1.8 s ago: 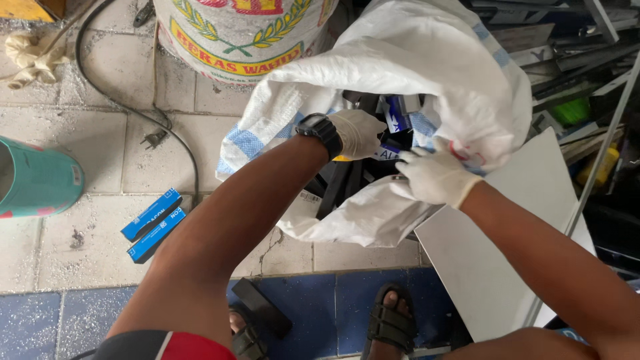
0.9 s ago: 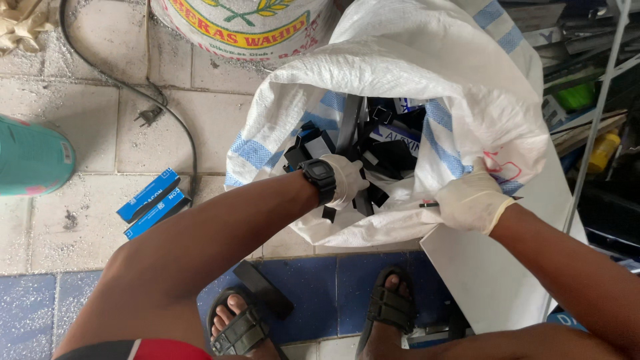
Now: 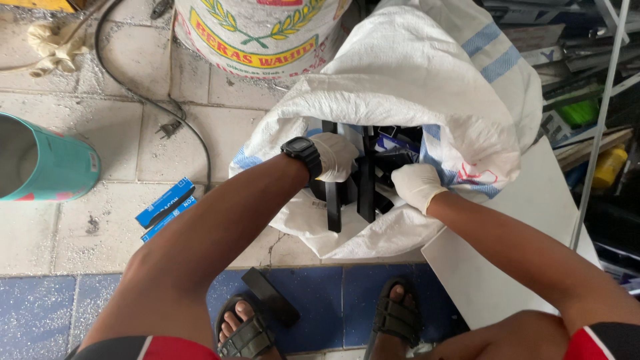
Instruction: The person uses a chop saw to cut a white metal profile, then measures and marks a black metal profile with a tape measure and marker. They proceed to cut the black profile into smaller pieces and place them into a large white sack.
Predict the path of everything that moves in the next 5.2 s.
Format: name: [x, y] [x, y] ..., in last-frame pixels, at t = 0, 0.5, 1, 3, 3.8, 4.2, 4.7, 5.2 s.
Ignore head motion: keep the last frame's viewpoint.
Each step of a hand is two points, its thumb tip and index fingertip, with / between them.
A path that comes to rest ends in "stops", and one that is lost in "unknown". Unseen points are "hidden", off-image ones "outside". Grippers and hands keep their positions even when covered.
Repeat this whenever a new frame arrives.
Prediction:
white woven sack with blue stripes: [395, 130] [389, 133] [396, 134] [405, 145] stops
yellow tape measure: hidden [327, 167] hidden hidden [155, 229] [157, 210] [227, 199] [192, 201]
black marker: [411, 190] [410, 173] hidden hidden hidden [384, 165] [371, 184] [343, 169]
thin black strip: hidden hidden hidden [405, 99] [173, 227] [169, 251] stops
thin black strip: hidden hidden hidden hidden hidden hidden [336, 193] [250, 198]
left hand: [351, 170]/[345, 173] [360, 156]/[359, 153] [390, 156]/[381, 163] [396, 154]/[402, 152] [179, 226]/[172, 227] [188, 192]/[184, 204] [285, 192]/[258, 206] [251, 211]/[229, 205]
right hand: [400, 185]/[404, 193] [413, 182]/[421, 191] [417, 189]/[430, 195] [406, 137]/[410, 166] [385, 191]/[391, 192] [382, 189]/[392, 189] [338, 191]/[342, 195] [315, 184]/[314, 198]

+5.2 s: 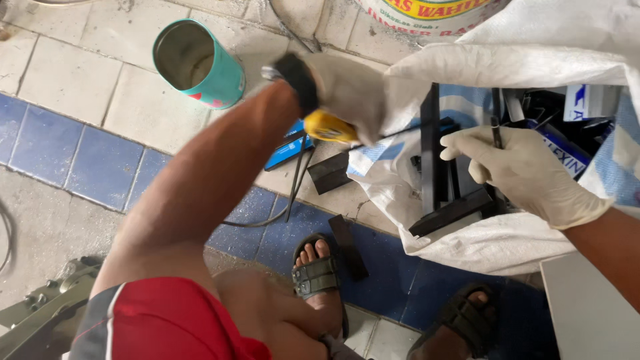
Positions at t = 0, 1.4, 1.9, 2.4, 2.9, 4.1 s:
white woven sack with blue stripes: [520, 130] [520, 130] [573, 117] [589, 131] [627, 124] outside
yellow tape measure: [330, 127] hidden hidden [454, 128] [569, 113] hidden
black marker: [497, 135] [515, 209] [592, 166] [547, 138] hidden hidden
thin black strip: [392, 135] hidden hidden hidden [271, 175] hidden
short black metal profile: [452, 213] [452, 213] [400, 217] [480, 256] stops
left hand: [379, 153]/[360, 141] [481, 177]/[488, 169] [414, 214]/[433, 207] [527, 116]/[523, 110] outside/[629, 104] outside
right hand: [456, 144]/[446, 159] [483, 179]/[480, 186] outside [532, 143]/[541, 165] [477, 246]/[480, 225] outside

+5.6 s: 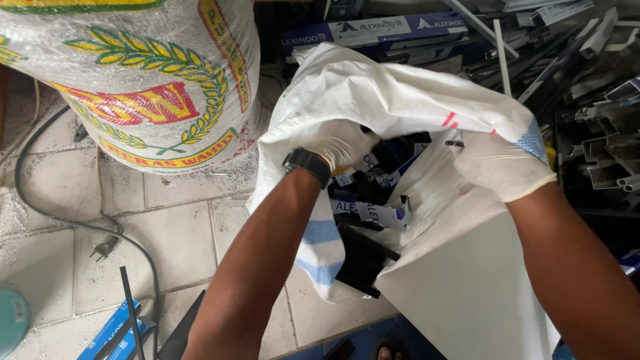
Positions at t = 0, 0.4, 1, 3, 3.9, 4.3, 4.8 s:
white woven sack with blue stripes: [390, 165] [375, 158] [337, 153] [366, 161] [388, 155] [385, 158] [392, 152]
yellow tape measure: [342, 169] [302, 146] [265, 142] [340, 158] [376, 167] [384, 166] [395, 168]
black marker: [455, 144] [434, 136] hidden hidden hidden hidden [444, 200]
left hand: [365, 132]/[358, 135] [339, 99]/[330, 65] [287, 116]/[275, 102] [336, 139]/[317, 127] [393, 162]/[387, 160] [392, 111]/[402, 125] [435, 138]/[424, 152]
right hand: [461, 140]/[454, 121] [429, 139]/[445, 135] [326, 149]/[328, 136] [401, 177]/[403, 167] [459, 173]/[449, 161] [433, 156]/[437, 151] [456, 214]/[435, 190]

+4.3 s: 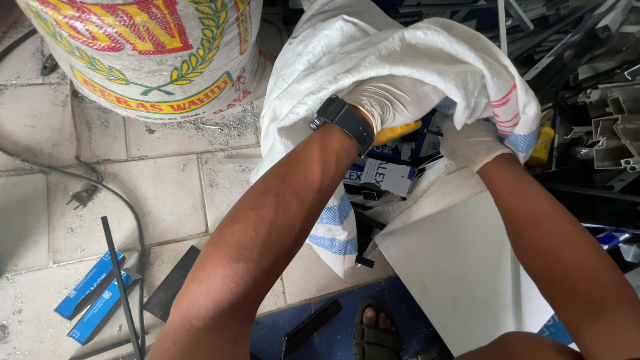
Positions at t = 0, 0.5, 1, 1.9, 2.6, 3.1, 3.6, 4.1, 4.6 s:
white woven sack with blue stripes: [395, 125] [404, 118] [402, 125] [413, 128] [394, 129] [379, 131] [369, 137] stops
yellow tape measure: [397, 131] [412, 133] [412, 146] [411, 141] [393, 98] [340, 102] [334, 138] [336, 152] [346, 150]
black marker: hidden [448, 174] hidden hidden hidden hidden hidden hidden [361, 189]
left hand: [415, 69]/[422, 87] [464, 101]/[444, 118] [422, 132]/[428, 81] [487, 92]/[466, 66] [454, 52]/[406, 56] [399, 62]/[384, 41] [388, 94]/[385, 48] [389, 106]/[381, 60] [377, 127]/[367, 83]
right hand: [444, 127]/[448, 122] [459, 189]/[440, 163] [472, 191]/[468, 178] [466, 174]/[466, 181] [432, 115]/[412, 96] [377, 131]/[372, 131] [377, 220]/[373, 221] [356, 258]/[351, 253] [353, 199]/[357, 202]

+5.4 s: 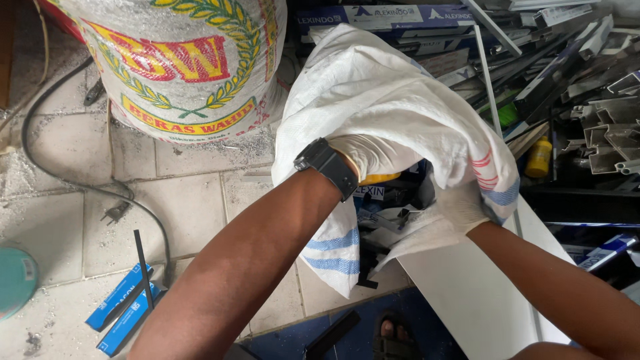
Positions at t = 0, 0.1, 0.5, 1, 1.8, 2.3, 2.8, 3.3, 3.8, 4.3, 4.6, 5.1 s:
white woven sack with blue stripes: [390, 150] [389, 152] [385, 147] [375, 156] [374, 156] [361, 156] [367, 162] [387, 163] [416, 136] [495, 124] stops
yellow tape measure: [380, 178] [381, 179] [392, 181] [366, 171] [317, 136] [297, 124] [292, 284] [315, 186] [385, 179] [458, 172] [494, 207] [484, 218]
black marker: [383, 233] [384, 235] [392, 251] hidden hidden [354, 261] [362, 177] [385, 165] [386, 125] [499, 148] [590, 207] [626, 293]
left hand: [348, 184]/[350, 162] [373, 164]/[373, 143] [413, 135]/[416, 126] [401, 117]/[391, 106] [368, 88]/[355, 46] [331, 48]/[333, 38] [379, 270]/[357, 245] [355, 145]/[340, 123] [396, 141]/[367, 80] [503, 207]/[478, 158] [513, 231]/[492, 205] [496, 237]/[479, 234]
right hand: [429, 173]/[451, 168] [426, 193]/[441, 199] [401, 255]/[411, 247] [415, 251]/[424, 254] [432, 179]/[434, 181] [362, 253]/[389, 231] [352, 185]/[347, 155] [373, 169]/[375, 184] [365, 152]/[380, 163] [460, 185]/[462, 172] [542, 244]/[551, 243] [622, 282]/[571, 275]

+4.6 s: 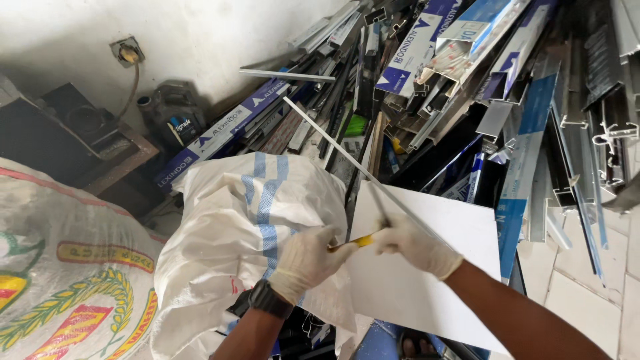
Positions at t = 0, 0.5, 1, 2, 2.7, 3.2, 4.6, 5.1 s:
yellow tape measure: [335, 246] [348, 246] [419, 247] [427, 302] [436, 320] [426, 307] [422, 302] [433, 302]
black marker: [380, 208] [450, 229] [522, 261] [514, 333] [461, 326] [506, 308] [577, 285] [565, 287]
left hand: [356, 253]/[339, 240] [361, 254]/[355, 256] [431, 251]/[420, 242] [456, 312]/[447, 279] [445, 323]/[436, 286] [443, 313]/[432, 291] [420, 303]/[416, 303] unknown
right hand: [374, 250]/[377, 245] [442, 226]/[422, 238] [487, 236]/[477, 226] [479, 309]/[467, 294] [455, 333]/[439, 318] [474, 319]/[479, 306] [540, 267]/[530, 263] [521, 275]/[518, 273]

